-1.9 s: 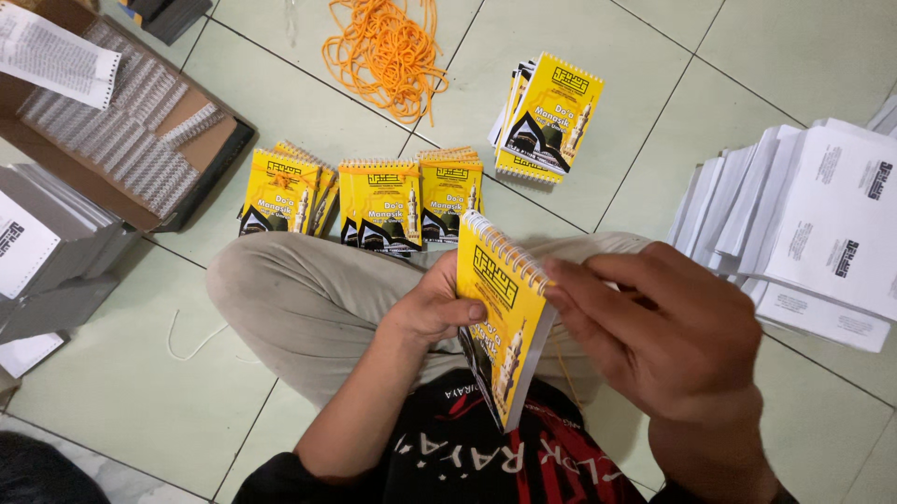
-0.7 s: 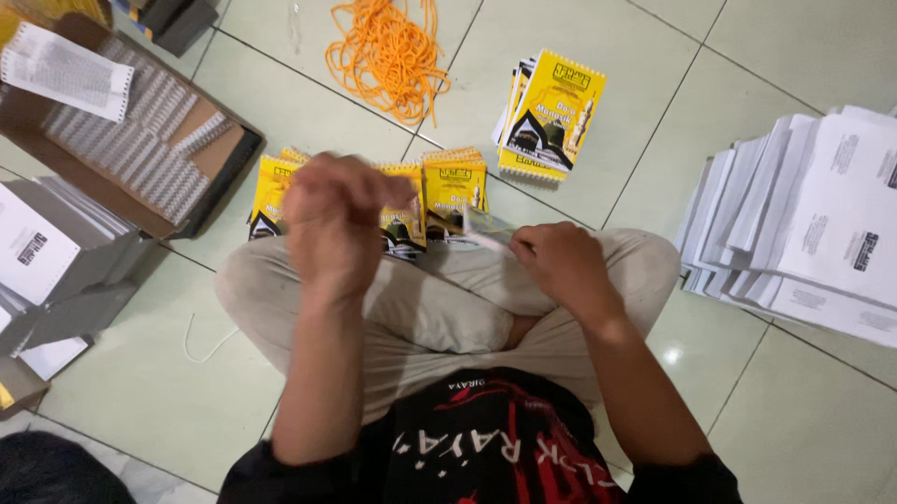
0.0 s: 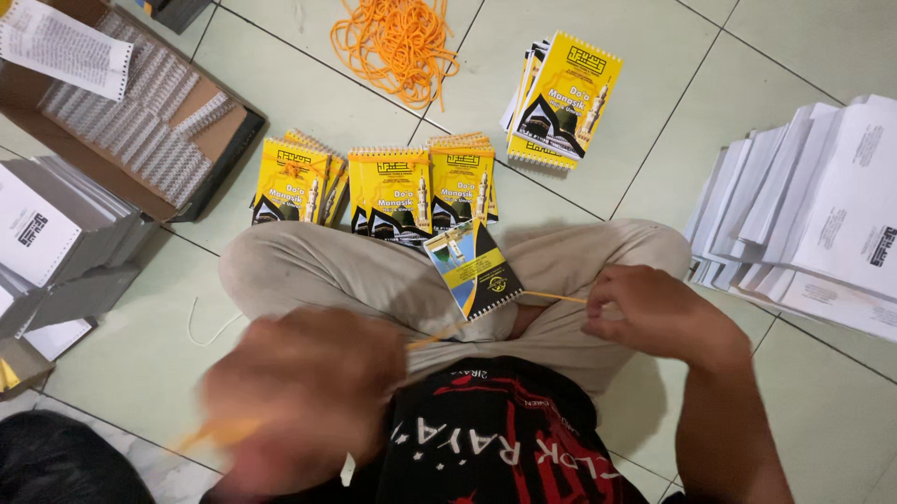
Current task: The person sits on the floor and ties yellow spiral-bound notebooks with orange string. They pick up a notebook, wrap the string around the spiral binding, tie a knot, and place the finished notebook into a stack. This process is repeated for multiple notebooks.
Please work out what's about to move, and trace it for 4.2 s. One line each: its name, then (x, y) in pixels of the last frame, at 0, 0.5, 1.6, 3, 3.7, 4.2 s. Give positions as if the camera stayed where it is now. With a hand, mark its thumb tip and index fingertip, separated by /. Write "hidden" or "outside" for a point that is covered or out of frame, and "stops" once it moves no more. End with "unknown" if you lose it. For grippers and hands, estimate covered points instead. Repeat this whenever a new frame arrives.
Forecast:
yellow spiral-bound notebook: (472, 269) (452, 259) stops
orange string: (469, 321) (602, 338) (569, 315) (537, 244) (544, 250) (534, 289)
left hand: (300, 449)/(370, 446) (579, 338)/(573, 346) (525, 315)/(512, 324) (546, 270)/(564, 254) (547, 267)/(561, 263) (558, 319)/(557, 340)
right hand: (589, 335)/(603, 328) (639, 366)/(629, 342) (624, 397)/(613, 356) (553, 287)/(560, 277) (562, 285)/(573, 278) (577, 307)/(562, 307)

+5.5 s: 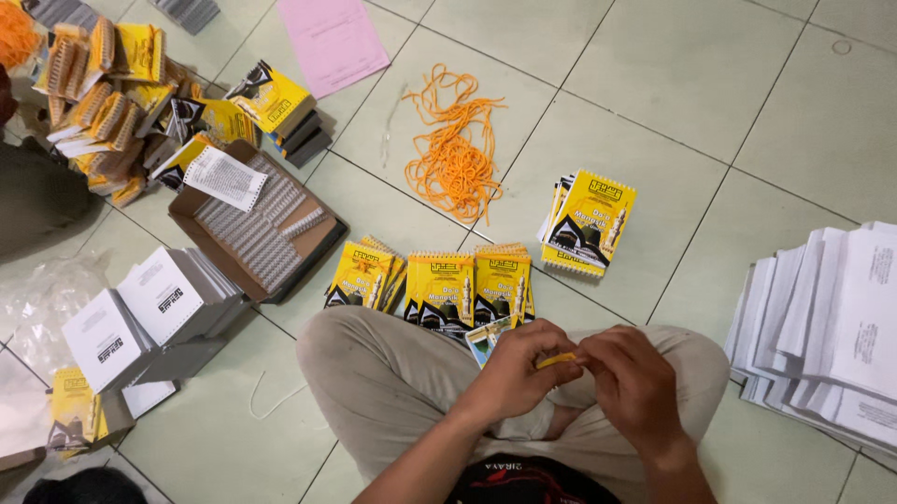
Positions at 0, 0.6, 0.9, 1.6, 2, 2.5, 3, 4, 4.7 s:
orange string: (558, 360) (592, 347) (581, 355) (570, 342) (571, 339) (563, 358) (583, 358) (576, 363) (601, 354)
left hand: (582, 377)/(579, 367) (578, 364)/(592, 361) (575, 360)/(578, 361) (573, 348)/(578, 348) (577, 351)/(585, 345) (582, 367)/(584, 367) (600, 375)/(615, 367) (608, 374)/(607, 374) (604, 370)/(610, 375)
right hand: (588, 359)/(584, 362) (598, 356)/(600, 348) (587, 369)/(593, 361) (582, 356)/(585, 343) (590, 352)/(590, 350) (593, 369)/(593, 379) (612, 368)/(610, 372) (610, 381)/(613, 390) (607, 359)/(590, 351)

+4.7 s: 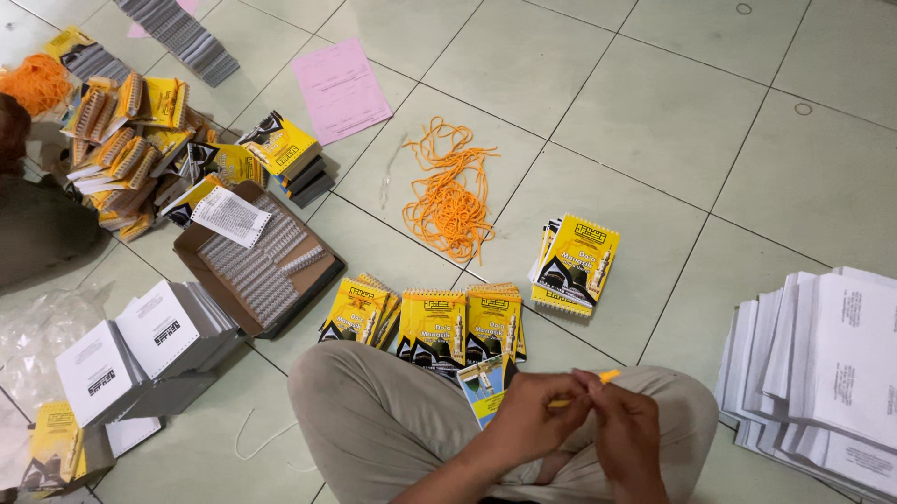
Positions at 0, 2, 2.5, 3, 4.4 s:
yellow spiral-bound notebook: (488, 389) (325, 197) (413, 257) (440, 439) (567, 357)
orange string: (586, 388) (600, 253) (633, 254) (651, 253) (577, 311)
left hand: (587, 403)/(593, 407) (293, 184)/(300, 177) (442, 257)/(435, 266) (390, 463)/(454, 426) (552, 341)/(539, 331)

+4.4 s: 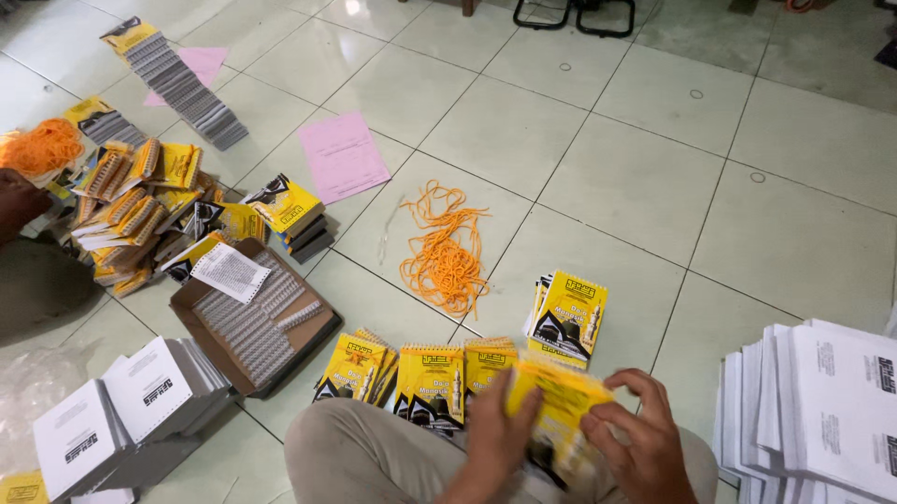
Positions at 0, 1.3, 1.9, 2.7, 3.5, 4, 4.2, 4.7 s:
yellow spiral-bound notebook: (556, 417) outside outside outside (498, 395) (501, 392) (490, 386) (484, 378)
orange string: (563, 370) hidden hidden (569, 470) (491, 358) (498, 358) (489, 353) (484, 346)
left hand: (541, 400)/(528, 390) outside outside/(659, 498) (571, 491)/(556, 484) (442, 375)/(415, 372) (472, 391)/(461, 361) (469, 395)/(460, 361) (466, 349)/(456, 332)
right hand: (594, 427)/(596, 427) outside/(666, 500) outside (605, 483)/(607, 455) (512, 407)/(524, 385) (521, 412)/(530, 416) (503, 403)/(516, 416) (506, 402)/(524, 410)

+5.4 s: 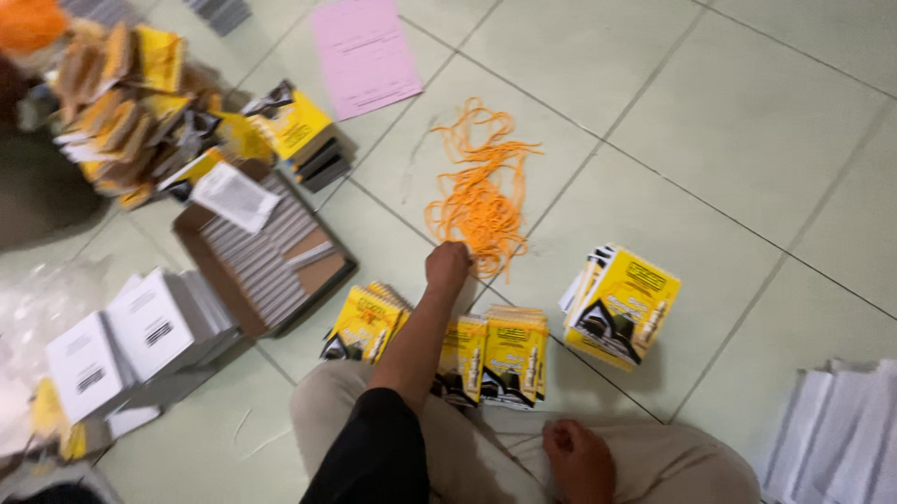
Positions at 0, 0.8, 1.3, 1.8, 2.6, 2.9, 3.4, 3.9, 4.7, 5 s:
yellow spiral-bound notebook: (626, 305) (626, 305) (626, 305) (626, 305) (626, 305) (628, 299) (613, 302) (521, 322) (473, 446) (470, 493)
orange string: (469, 260) (427, 453) (365, 498) outside (578, 503) (578, 498) (586, 499) outside outside outside
left hand: (472, 267)/(466, 264) (263, 347)/(270, 370) (82, 368)/(114, 366) (548, 489)/(560, 485) (642, 400)/(659, 332) (669, 364)/(626, 297) (637, 335)/(597, 284) (488, 309)/(538, 292) (443, 391)/(483, 396) (431, 460)/(477, 420)

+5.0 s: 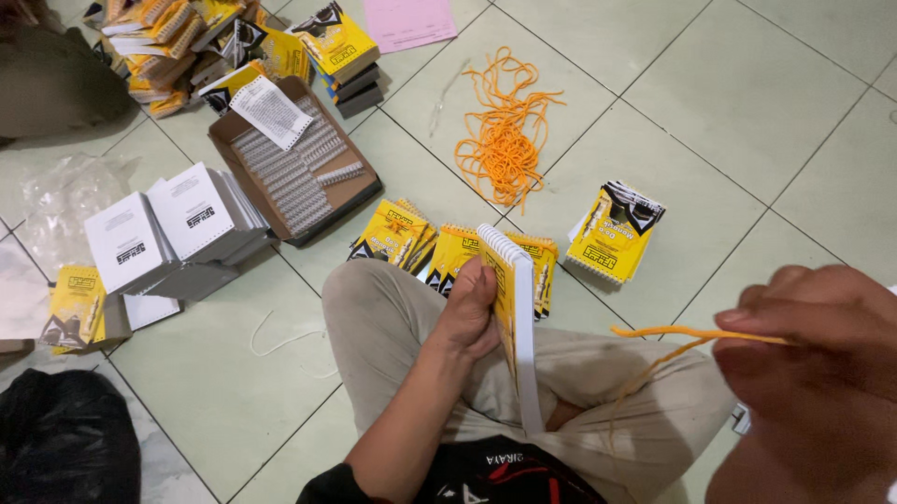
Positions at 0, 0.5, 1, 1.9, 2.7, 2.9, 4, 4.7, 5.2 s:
yellow spiral-bound notebook: (514, 322) (527, 338) (526, 334) (543, 313) (560, 301) (563, 294) (549, 264) stops
orange string: (656, 364) (634, 340) (613, 343) (599, 382) (594, 372) (588, 368) (571, 307) (625, 389) (633, 350)
left hand: (491, 281)/(523, 267) (507, 301)/(543, 288) (507, 301)/(541, 285) (536, 298)/(536, 267) (564, 314)/(580, 258) (547, 276)/(573, 271) (486, 304)/(474, 337) (565, 353)/(571, 363) (563, 292)/(557, 318)
right hand: (723, 347)/(742, 318) (641, 300)/(662, 272) (609, 297)/(634, 285) (578, 330)/(611, 276) (566, 311)/(565, 291) (566, 304)/(569, 288) (569, 354)/(577, 315) (672, 436)/(673, 448) (767, 442)/(761, 444)

